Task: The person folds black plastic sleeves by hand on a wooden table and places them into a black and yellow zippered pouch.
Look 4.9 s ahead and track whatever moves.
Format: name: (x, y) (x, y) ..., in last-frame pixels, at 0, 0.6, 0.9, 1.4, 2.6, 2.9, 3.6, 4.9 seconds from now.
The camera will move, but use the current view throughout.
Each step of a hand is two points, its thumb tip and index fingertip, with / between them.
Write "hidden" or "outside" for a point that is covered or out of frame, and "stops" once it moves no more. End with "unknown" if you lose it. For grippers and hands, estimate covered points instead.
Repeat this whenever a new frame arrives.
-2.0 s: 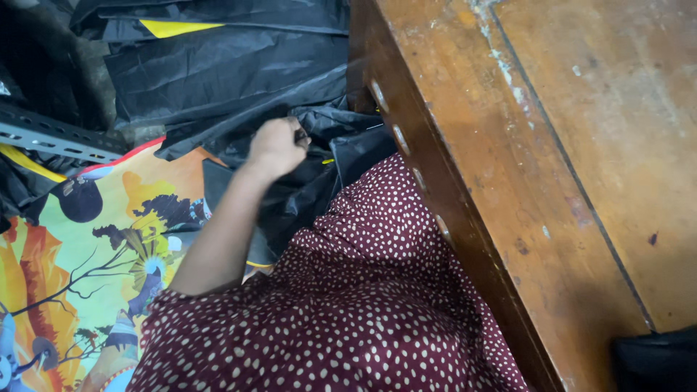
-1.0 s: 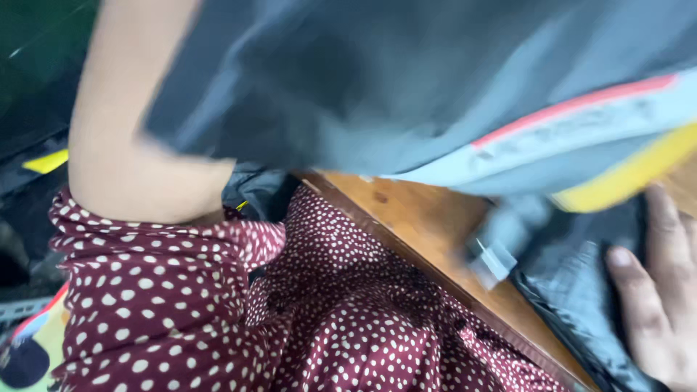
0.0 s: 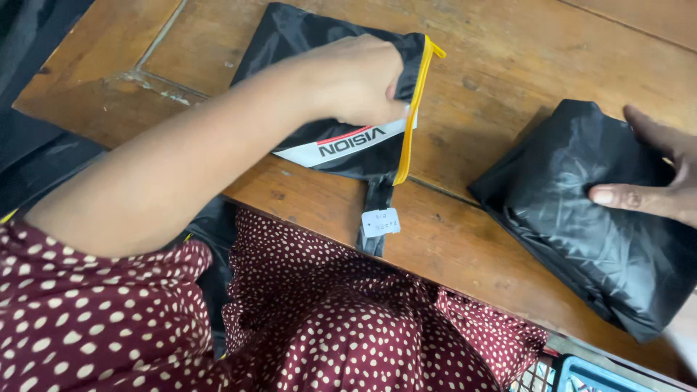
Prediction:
black pouch with yellow zipper and VISION logo: (332, 96) (372, 82) (399, 67) (394, 67) (422, 86) (410, 95) (407, 103) (403, 79)
folded black plastic sleeve bundle: (583, 212) (571, 237) (501, 234) (468, 240) (465, 239) (469, 234) (474, 236) (474, 220)
left hand: (396, 114)/(363, 108) (427, 134)/(398, 122) (427, 112)/(417, 112) (448, 139)/(442, 144) (358, 210)/(352, 215) (388, 207)/(376, 213) (413, 226)/(384, 237) (382, 165)/(383, 160)
right hand: (599, 200)/(633, 112) (577, 237)/(592, 161) (513, 249)/(525, 150) (475, 250)/(525, 135) (487, 203)/(516, 139) (485, 200)/(505, 130) (481, 195)/(498, 136) (489, 153)/(532, 123)

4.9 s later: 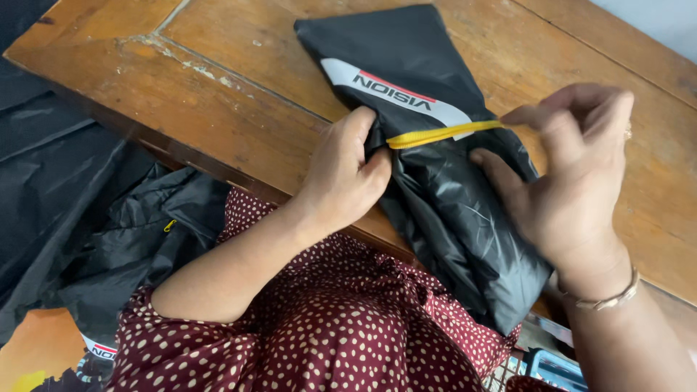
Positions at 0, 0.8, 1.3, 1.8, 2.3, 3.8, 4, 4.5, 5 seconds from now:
black pouch with yellow zipper and VISION logo: (397, 76) (396, 91) (378, 111) (379, 114) (387, 124) outside outside outside outside
folded black plastic sleeve bundle: (463, 218) (511, 185) (513, 186) (528, 194) (540, 188) (695, 158) outside (696, 168) (606, 163)
left hand: (377, 158)/(378, 153) (402, 172)/(387, 175) (406, 217)/(380, 213) (409, 224)/(383, 241) (439, 266)/(406, 249) (689, 132)/outside outside outside (627, 149)/(623, 90)
right hand: (477, 147)/(515, 119) (437, 207)/(453, 180) (437, 206)/(452, 188) (452, 214)/(449, 181) (434, 237)/(482, 211) outside outside outside (611, 182)/(643, 137)

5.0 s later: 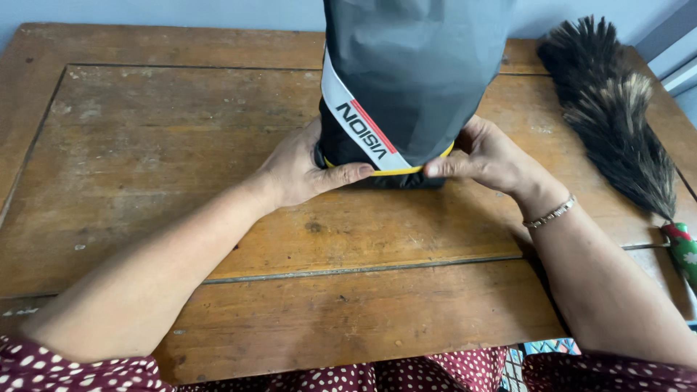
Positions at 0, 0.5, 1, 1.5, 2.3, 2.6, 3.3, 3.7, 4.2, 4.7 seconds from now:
black pouch with yellow zipper and VISION logo: (408, 78) (406, 86) (401, 93) (369, 115) (357, 80) (358, 84) (352, 116) (363, 105) (355, 113) (379, 101)
folded black plastic sleeve bundle: (392, 180) (404, 198) (404, 203) (397, 189) (372, 145) (370, 154) (386, 178) (383, 168) (396, 169) (404, 142)
left hand: (373, 175)/(355, 132) (384, 153)/(357, 111) (398, 195)/(358, 119) (400, 205)/(314, 98) (364, 173)/(307, 123) (364, 174)/(315, 125) (370, 180)/(324, 177) (364, 168)/(323, 159) (359, 184)/(344, 176) (356, 167)/(353, 132)
right hand: (417, 185)/(414, 140) (421, 182)/(430, 130) (406, 190)/(408, 154) (444, 141)/(440, 151) (404, 176)/(420, 129) (404, 177)/(429, 141) (406, 169)/(438, 169) (413, 161)/(442, 166) (394, 193)/(414, 113) (421, 155)/(446, 93)

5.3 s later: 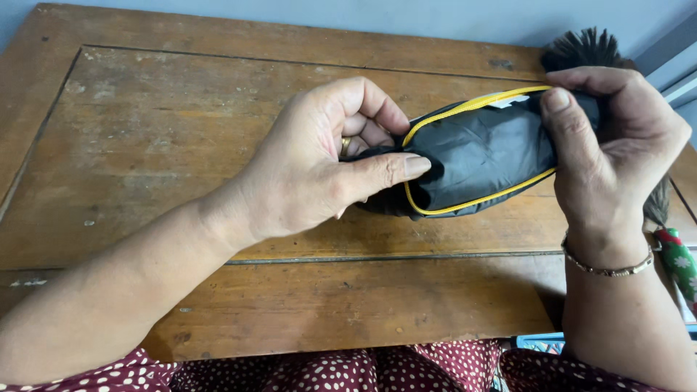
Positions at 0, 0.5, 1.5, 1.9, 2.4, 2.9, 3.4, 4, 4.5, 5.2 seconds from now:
black pouch with yellow zipper and VISION logo: (474, 152) (469, 183) (486, 198) (491, 202) (476, 199) (473, 195) (510, 205) (451, 265) (361, 224) (474, 233)
folded black plastic sleeve bundle: (485, 152) (491, 166) (480, 203) (479, 212) (470, 204) (467, 194) (528, 195) (475, 263) (479, 178) (515, 161)
left hand: (425, 173)/(406, 145) (408, 180)/(398, 159) (448, 246)/(403, 283) (441, 254)/(410, 289) (451, 236)/(409, 276) (486, 267)/(438, 288) (488, 253)/(478, 179) (473, 310)/(487, 207) (394, 215)/(369, 170) (482, 284)/(440, 162)
right hand: (557, 95)/(558, 86) (586, 87)/(549, 100) (501, 228)/(506, 185) (496, 239)/(482, 202) (487, 236)/(454, 199) (468, 229)/(449, 203) (648, 106)/(636, 95) (500, 242)/(479, 201) (459, 203)/(446, 173) (567, 219)/(560, 127)

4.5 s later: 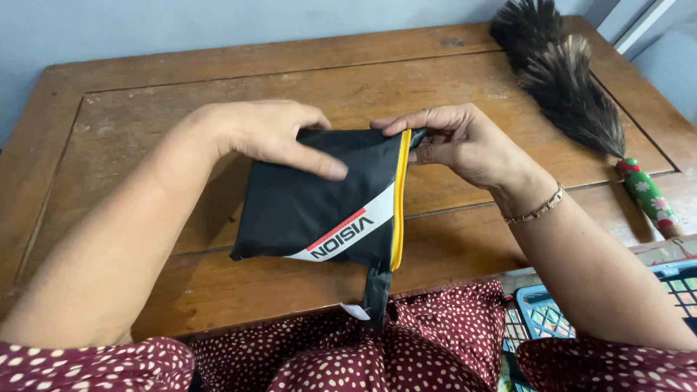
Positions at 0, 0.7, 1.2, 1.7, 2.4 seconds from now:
black pouch with yellow zipper and VISION logo: (325, 196) (392, 172) (381, 175) (395, 180) (421, 207)
folded black plastic sleeve bundle: (417, 138) (408, 107) (393, 132) (402, 157) (443, 182)
left hand: (343, 179)/(329, 152) (403, 210)/(358, 121) (384, 242)/(342, 148) (390, 263)/(360, 166) (408, 281)/(387, 181)
right hand: (408, 165)/(389, 139) (412, 128)/(407, 67) (342, 239)/(345, 162) (348, 254)/(357, 215) (408, 327)/(391, 228)

